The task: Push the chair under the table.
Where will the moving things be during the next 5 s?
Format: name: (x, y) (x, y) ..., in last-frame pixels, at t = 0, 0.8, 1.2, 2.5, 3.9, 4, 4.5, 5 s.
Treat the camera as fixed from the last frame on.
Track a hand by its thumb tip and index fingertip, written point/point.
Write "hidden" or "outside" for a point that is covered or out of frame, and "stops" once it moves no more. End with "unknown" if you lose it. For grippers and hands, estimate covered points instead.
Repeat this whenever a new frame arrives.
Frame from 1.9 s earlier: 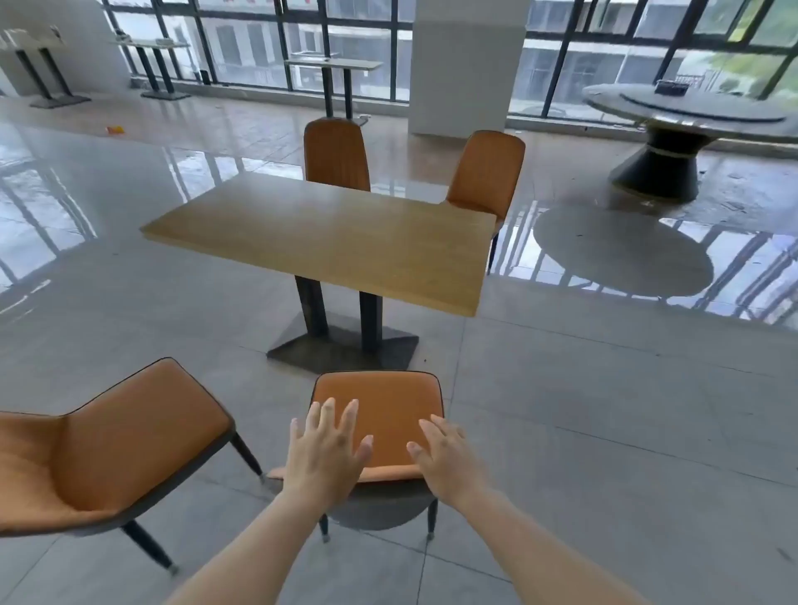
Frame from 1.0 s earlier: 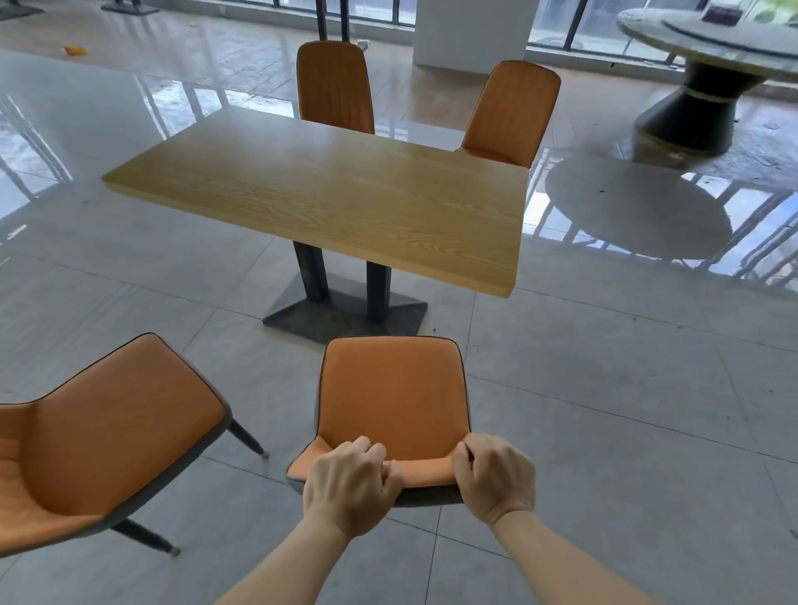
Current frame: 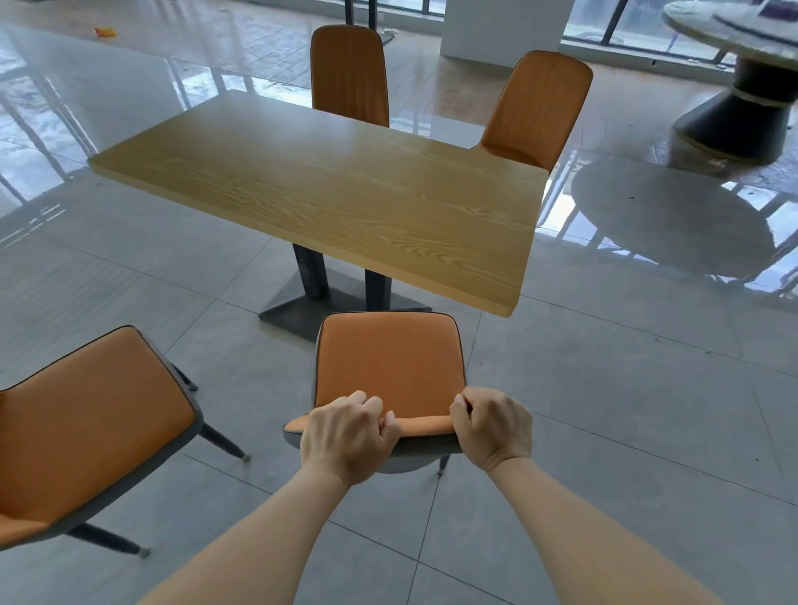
orange padded chair: (389, 387) (397, 365) (394, 365) (388, 363) stops
left hand: (387, 410)/(366, 434) (401, 384)/(385, 403) (402, 378)/(381, 399) (106, 588)/(84, 531) outside outside outside outside
right hand: (463, 397)/(472, 422) (469, 365)/(479, 389) (470, 365)/(475, 384) (298, 457)/(303, 420) outside outside outside outside

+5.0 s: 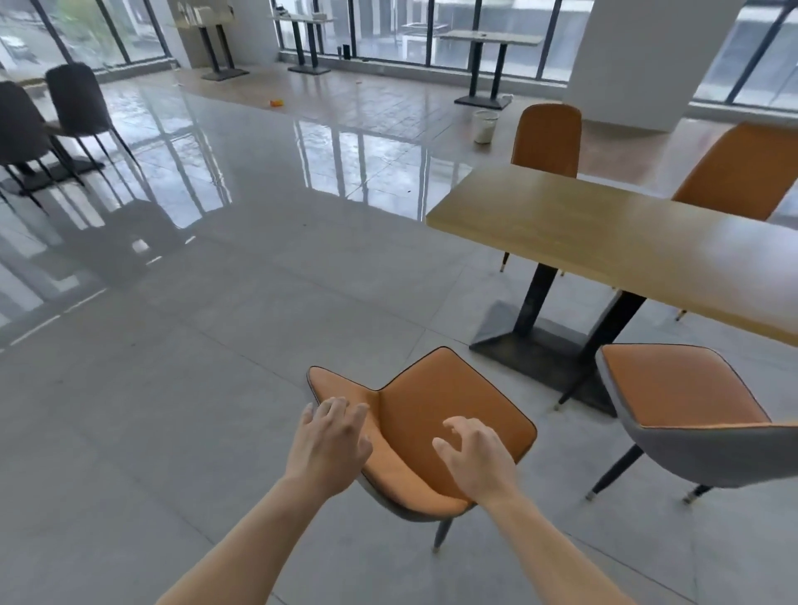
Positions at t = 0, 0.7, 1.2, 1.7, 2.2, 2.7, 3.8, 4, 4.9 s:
orange padded chair: (411, 437) (427, 424) (426, 427) (437, 409) (448, 391) (462, 368) (478, 317) (481, 311) (479, 298)
left hand: (366, 429)/(364, 405) (343, 428)/(348, 427) (351, 408)/(332, 412) (387, 400)/(372, 400) (417, 385)/(402, 388) (440, 361)/(427, 365) (460, 304)/(447, 308) (458, 297)/(445, 300) (458, 290)/(445, 293)
right hand: (435, 433)/(443, 417) (384, 448)/(392, 456) (387, 443)/(384, 464) (425, 422)/(427, 443) (450, 400)/(458, 421) (477, 375)/(486, 395) (493, 315)/(497, 331) (491, 308)/(495, 323) (490, 305)/(493, 320)

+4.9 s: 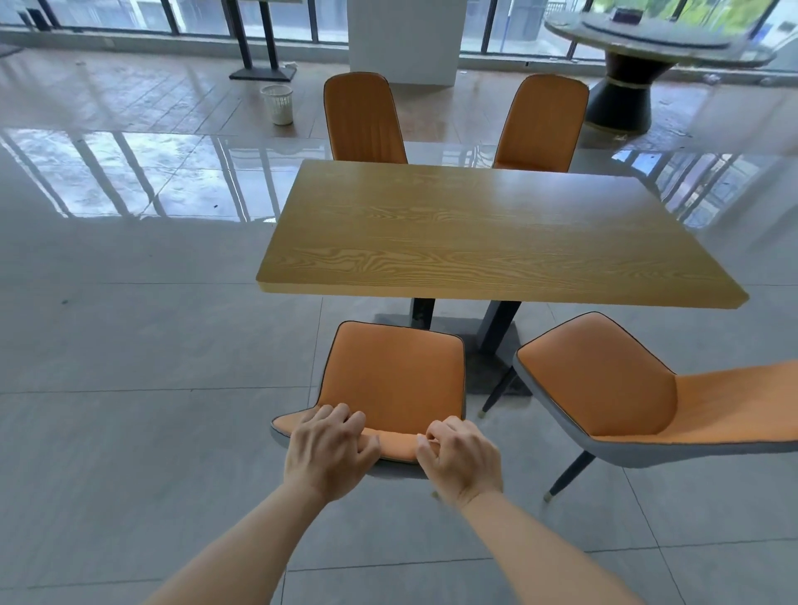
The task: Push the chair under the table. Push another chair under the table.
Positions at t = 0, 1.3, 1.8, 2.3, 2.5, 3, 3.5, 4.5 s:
orange padded chair: (389, 397) (372, 329) stops
left hand: (368, 435)/(347, 446) (58, 248)/(62, 228) (35, 184)/(39, 171) (36, 143)/(47, 132) (73, 127)/(82, 119) (154, 92)/(159, 87) (196, 65)/(203, 63) (283, 43)/(289, 42)
right hand: (426, 437)/(434, 449) (160, 228)/(179, 208) (118, 176)/(137, 162) (101, 145)/(125, 140) (133, 133)/(155, 131) (199, 96)/(215, 97) (229, 73)/(243, 75) (301, 49)/(311, 52)

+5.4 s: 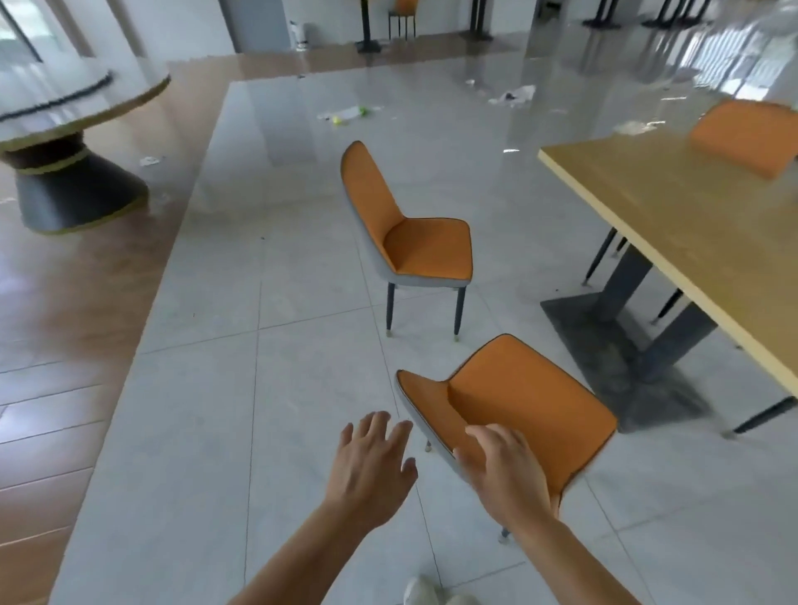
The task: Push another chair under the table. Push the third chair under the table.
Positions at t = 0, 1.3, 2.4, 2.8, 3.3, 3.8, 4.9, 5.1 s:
orange padded chair: (499, 412) (504, 417) (572, 386) (592, 377) (601, 379) (600, 380) (608, 378) (608, 378)
left hand: (413, 453)/(407, 415) (455, 387)/(445, 387) (552, 347)/(534, 350) (585, 339)/(564, 343) (591, 332)/(571, 339) (595, 332)/(577, 337) (562, 330)/(563, 315) (541, 313)/(541, 293)
right hand: (457, 446)/(467, 432) (487, 425)/(485, 460) (596, 387)/(594, 415) (634, 376)/(631, 404) (641, 371)/(640, 399) (644, 365)/(643, 393) (643, 362)/(642, 364) (614, 342)/(620, 341)

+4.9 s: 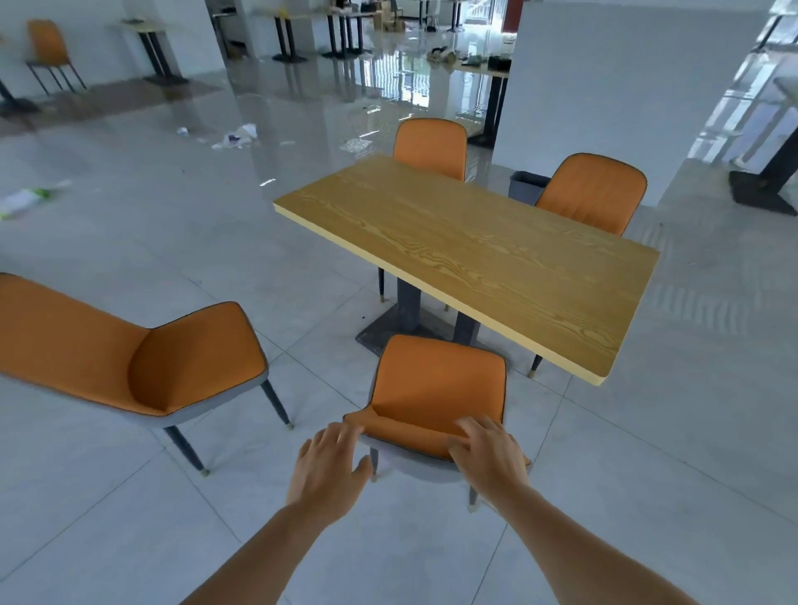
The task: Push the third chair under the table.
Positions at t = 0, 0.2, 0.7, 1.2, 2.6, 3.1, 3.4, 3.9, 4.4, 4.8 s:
orange padded chair: (150, 362) (150, 362) (150, 362) (150, 362) (168, 359) (196, 364) (200, 359) (199, 369) (218, 365) (243, 355)
left hand: (367, 451)/(361, 425) (335, 450)/(325, 419) (182, 477)/(174, 441) outside outside outside outside outside/(1, 291) (20, 278)/(20, 287) (64, 271)/(60, 280)
right hand: (455, 435)/(455, 428) (421, 433)/(426, 420) (280, 451)/(293, 423) (36, 472)/(72, 441) outside outside outside/(7, 312) outside (20, 300)/(13, 323) (69, 290)/(65, 314)

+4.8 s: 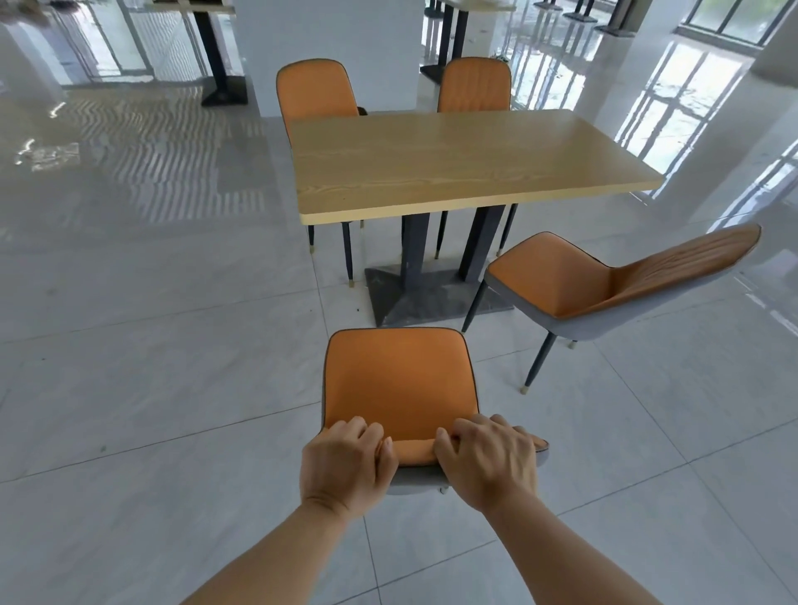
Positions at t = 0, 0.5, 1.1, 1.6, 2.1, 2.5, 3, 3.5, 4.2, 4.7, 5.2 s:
orange padded chair: (401, 399) (424, 347) (397, 274) (374, 231) (374, 207) (390, 203) (389, 202) (380, 201) (401, 205) (397, 214) (399, 224)
left hand: (383, 428)/(368, 456) (379, 377)/(368, 400) (364, 300)/(354, 321) (352, 258)/(342, 278) (353, 237)/(344, 253) (352, 238)/(344, 254) (354, 240)/(346, 255) (369, 250)/(365, 254) (380, 252)/(371, 256) (392, 269)/(375, 269) (398, 282)/(384, 279)
right hand: (444, 427)/(468, 457) (439, 373)/(460, 401) (415, 301)/(431, 328) (400, 264)/(412, 289) (395, 241)/(407, 266) (394, 240)/(405, 262) (396, 241)/(407, 261) (396, 236)/(407, 241) (414, 254)/(418, 256) (421, 237)/(434, 268) (430, 256)/(450, 282)

